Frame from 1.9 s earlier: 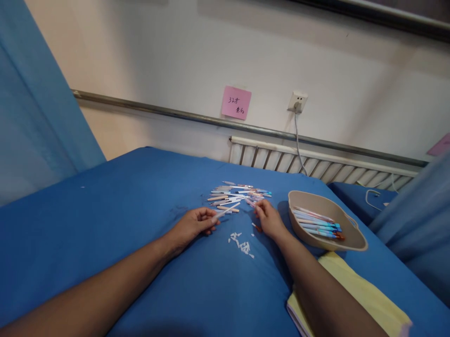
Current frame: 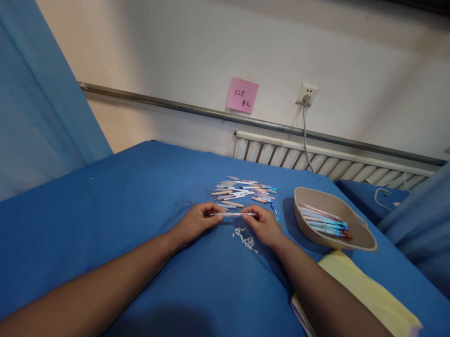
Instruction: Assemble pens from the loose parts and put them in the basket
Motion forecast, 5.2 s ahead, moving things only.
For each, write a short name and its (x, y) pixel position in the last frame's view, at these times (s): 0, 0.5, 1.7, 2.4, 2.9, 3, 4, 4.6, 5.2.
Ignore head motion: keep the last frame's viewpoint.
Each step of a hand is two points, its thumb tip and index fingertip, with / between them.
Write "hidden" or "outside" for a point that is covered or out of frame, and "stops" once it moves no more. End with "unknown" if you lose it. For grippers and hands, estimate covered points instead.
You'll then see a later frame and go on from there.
pale translucent pen barrel: (229, 214) (230, 216) (230, 214) (231, 215) (224, 213) (226, 212) (310, 210) hidden hidden
left hand: (226, 217)/(225, 215) (226, 212)/(221, 217) (225, 213)/(225, 209) (226, 215)/(225, 208) (226, 218)/(225, 214) (227, 218)/(225, 215) (225, 209)/(224, 207) (216, 201)/(213, 199) (218, 201)/(215, 199)
right hand: (243, 216)/(241, 215) (240, 217)/(237, 217) (241, 216)/(238, 213) (242, 216)/(238, 213) (242, 216)/(238, 211) (242, 216)/(239, 212) (317, 204)/(317, 201) (262, 208)/(258, 209) (270, 204)/(266, 197)

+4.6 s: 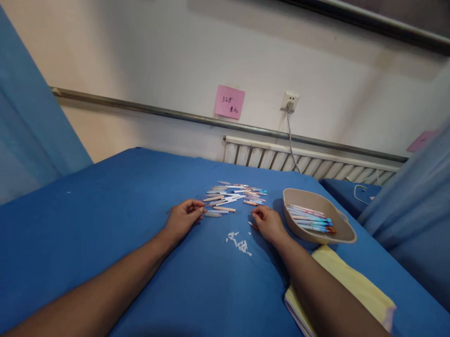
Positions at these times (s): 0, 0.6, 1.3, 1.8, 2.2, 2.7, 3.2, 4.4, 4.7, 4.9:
left hand: (208, 209)/(205, 206) (210, 208)/(207, 206) (206, 207)/(205, 204) (205, 210)/(207, 208) (205, 214)/(209, 211) (210, 217)/(215, 217) (195, 208)/(199, 206) (208, 221)/(213, 220) stops
right hand: (254, 212)/(251, 213) (262, 208)/(258, 200) (235, 205)/(231, 203) (237, 207)/(236, 207) (251, 210)/(249, 212) (257, 209)/(254, 211) stops

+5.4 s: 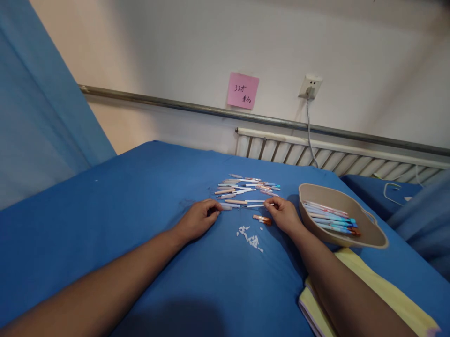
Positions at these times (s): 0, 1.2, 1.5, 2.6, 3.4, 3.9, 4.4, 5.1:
white pen refill: (256, 205) (248, 207) (246, 209) (246, 205) (250, 201) (248, 204) stops
light blue pen barrel: (233, 205) (233, 205) (233, 205) (233, 205) (226, 210) (231, 215) stops
left hand: (217, 213)/(224, 213) (219, 215)/(225, 214) (219, 216)/(226, 214) (216, 209)/(222, 205) (218, 208)/(217, 209) (221, 206)/(221, 204) (219, 203)/(218, 200) (220, 203)/(217, 201)
right hand: (267, 204)/(264, 207) (258, 206)/(256, 207) (256, 207)/(253, 208) (255, 208)/(253, 210) (256, 205)/(256, 207) (255, 208)/(255, 209) stops

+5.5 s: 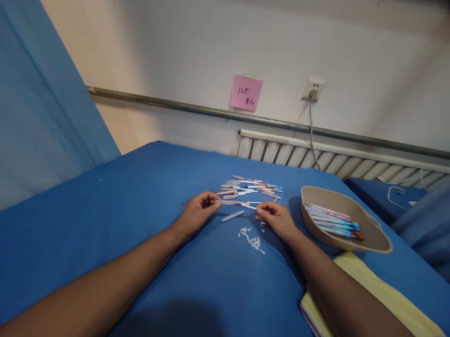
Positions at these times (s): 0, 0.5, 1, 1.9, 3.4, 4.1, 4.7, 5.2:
grayish-pink pen barrel: (226, 202) (227, 204) (236, 220) (237, 205) (238, 208) (237, 217) stops
white pen refill: (249, 207) (248, 209) (245, 219) hidden hidden hidden hidden hidden
pink patterned pen top: hidden hidden hidden (272, 202) (261, 202) (252, 218) stops
left hand: (222, 204)/(220, 202) (224, 205)/(221, 205) (234, 224)/(233, 224) (233, 217)/(233, 217) (231, 216)/(231, 215) (232, 220)/(234, 220) (233, 221)/(235, 211) (233, 216)/(233, 215)
right hand: (257, 211)/(256, 212) (256, 212)/(255, 213) (248, 218)/(242, 218) (275, 202)/(269, 199) (263, 204)/(258, 204) (253, 220)/(246, 218) stops

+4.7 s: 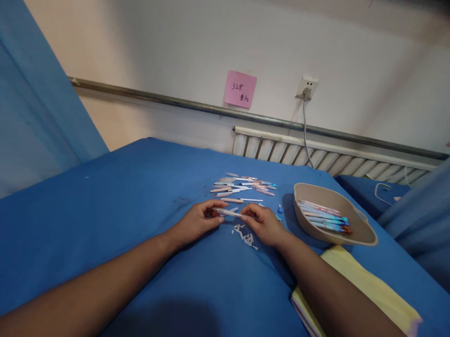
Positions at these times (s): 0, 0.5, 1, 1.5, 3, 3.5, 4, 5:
light blue pen barrel: (232, 210) (232, 210) (232, 210) (232, 210) (232, 210) (232, 210) (232, 210) (219, 197)
white pen refill: (252, 199) (252, 199) (252, 199) (252, 199) (252, 199) (252, 199) (254, 196) (242, 195)
right hand: (242, 218)/(240, 218) (243, 219)/(240, 218) (243, 219)/(240, 219) (241, 220)/(239, 217) (270, 190)/(266, 188) (252, 199)/(249, 192) (253, 206)/(253, 198) (247, 200)/(245, 201)

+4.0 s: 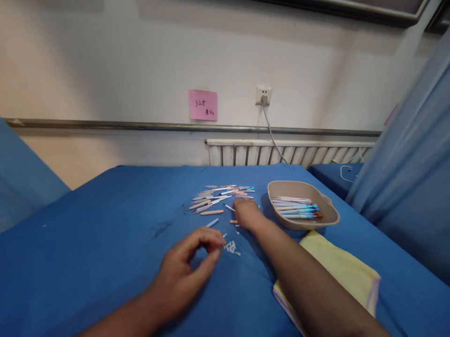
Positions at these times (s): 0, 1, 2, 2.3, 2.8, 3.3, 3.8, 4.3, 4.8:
light blue pen barrel: (211, 224) (196, 217) (204, 226) (201, 230) (197, 224) (189, 220) stops
white pen refill: (230, 208) (214, 211) (212, 221) (212, 219) (211, 216) (225, 213) (220, 215) (219, 214) (217, 213)
peach pen barrel: (212, 213) (212, 213) (212, 213) (212, 213) (212, 213) (212, 213) (209, 225) stops
right hand: (235, 216)/(234, 209) (226, 213)/(224, 214) (219, 218)/(216, 217) (210, 220)/(208, 220) (225, 208)/(230, 212) (237, 214)/(238, 216) (235, 217)/(235, 220) (231, 217)/(232, 220) (229, 215)/(230, 216)

